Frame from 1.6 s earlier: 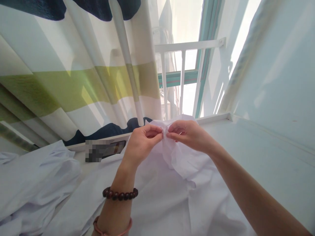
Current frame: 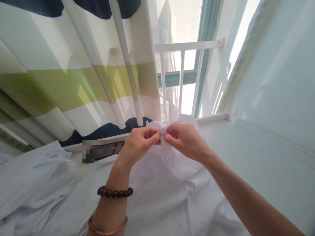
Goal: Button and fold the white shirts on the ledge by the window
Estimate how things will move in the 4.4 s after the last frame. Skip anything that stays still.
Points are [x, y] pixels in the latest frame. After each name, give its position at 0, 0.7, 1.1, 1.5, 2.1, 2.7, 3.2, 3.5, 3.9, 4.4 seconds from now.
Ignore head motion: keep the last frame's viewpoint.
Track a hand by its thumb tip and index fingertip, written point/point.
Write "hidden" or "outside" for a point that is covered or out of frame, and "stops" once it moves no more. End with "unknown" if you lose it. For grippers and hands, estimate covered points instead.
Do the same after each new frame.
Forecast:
left hand: [164, 136]/[165, 133] [160, 138]/[161, 143] [160, 137]/[163, 140] [162, 140]/[161, 142] [163, 141]/[161, 141] [162, 140]/[162, 142] [163, 140]/[160, 148] [162, 141]/[164, 144] [162, 146]/[162, 153] [164, 147]/[164, 155]
right hand: [167, 136]/[169, 142] [165, 139]/[167, 145] [164, 138]/[165, 143] [167, 139]/[167, 143] [162, 139]/[161, 143] [166, 139]/[163, 143] [167, 140]/[163, 144] [164, 138]/[159, 142] [163, 141]/[160, 146] [167, 143]/[165, 151]

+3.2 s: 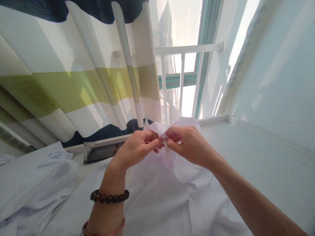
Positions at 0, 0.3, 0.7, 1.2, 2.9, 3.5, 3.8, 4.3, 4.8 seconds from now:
white button-up shirt: [172, 187] [172, 188] [174, 187] [173, 188] [178, 188] [180, 187] [180, 189] [185, 190] [179, 186]
left hand: [165, 141]/[162, 149] [163, 142]/[165, 145] [164, 147]/[164, 154] [166, 148]/[165, 156] [156, 150]/[156, 148] [153, 154]/[152, 143] [146, 164]/[147, 160] [141, 146]/[142, 142] [163, 145]/[159, 142]
right hand: [168, 141]/[165, 145] [166, 139]/[161, 143] [164, 142]/[162, 147] [169, 144]/[166, 152] [190, 135]/[188, 132] [205, 136]/[208, 130] [211, 138]/[209, 133] [202, 124]/[206, 120] [180, 144]/[174, 135]

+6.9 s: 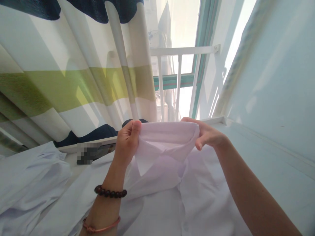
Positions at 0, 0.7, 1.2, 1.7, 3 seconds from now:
white button-up shirt: [172, 189] [172, 188] [172, 186] [171, 178] [177, 182]
left hand: [141, 120]/[138, 136] [146, 133]/[146, 134] [139, 126]/[140, 135] [158, 134]/[159, 130] [176, 149]/[176, 140]
right hand: [196, 149]/[181, 132] [187, 132]/[183, 135] [178, 118]/[184, 132] [172, 125]/[174, 118] [192, 141]/[192, 136]

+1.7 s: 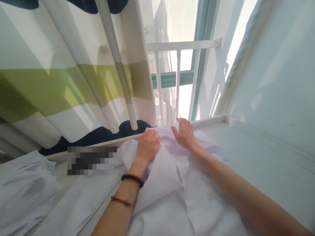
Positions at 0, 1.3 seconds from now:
white button-up shirt: [175, 187] [182, 191]
left hand: [158, 137]/[159, 132] [179, 154]/[177, 142]
right hand: [173, 127]/[175, 119] [196, 144]/[195, 138]

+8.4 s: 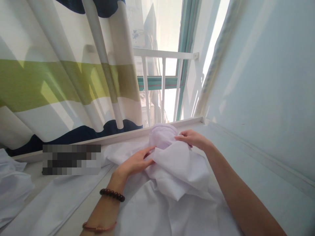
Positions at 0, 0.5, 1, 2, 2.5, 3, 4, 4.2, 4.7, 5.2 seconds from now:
white button-up shirt: [166, 190] [167, 191] [166, 196] [155, 186] [149, 181] [152, 177] [149, 172] [149, 166] [150, 171] [150, 176]
left hand: [157, 158]/[156, 147] [145, 142]/[145, 138] [138, 157]/[133, 157] [127, 152]/[120, 158] [114, 142]/[113, 142] [129, 135]/[125, 142] [131, 129]/[129, 129] [128, 126]/[127, 126] [139, 134]/[134, 127] [136, 138]/[133, 129]
right hand: [174, 138]/[181, 142] [202, 106]/[203, 111] [216, 118]/[218, 113] [171, 132]/[172, 127] [169, 129]/[168, 133] [159, 123]/[162, 132] [155, 122]/[156, 126] [158, 115]/[158, 120] [152, 130]/[153, 122] [154, 131]/[158, 122]

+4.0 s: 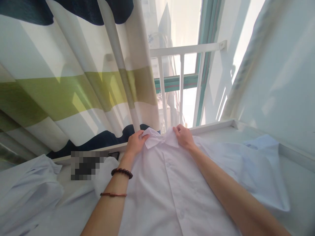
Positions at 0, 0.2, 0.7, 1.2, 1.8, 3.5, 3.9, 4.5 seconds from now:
white button-up shirt: [171, 190] [171, 182] [172, 187] [172, 194] [169, 225] outside [177, 229] outside
left hand: [149, 135]/[147, 135] [145, 132]/[144, 131] [157, 140]/[152, 132] [154, 145]/[151, 135] [122, 186]/[123, 170] outside unknown
right hand: [175, 127]/[176, 132] [179, 119]/[179, 125] [171, 136]/[172, 127] [175, 137]/[178, 127] [166, 179]/[169, 161] [162, 178]/[163, 164] [165, 175]/[165, 166] [160, 196]/[165, 191]

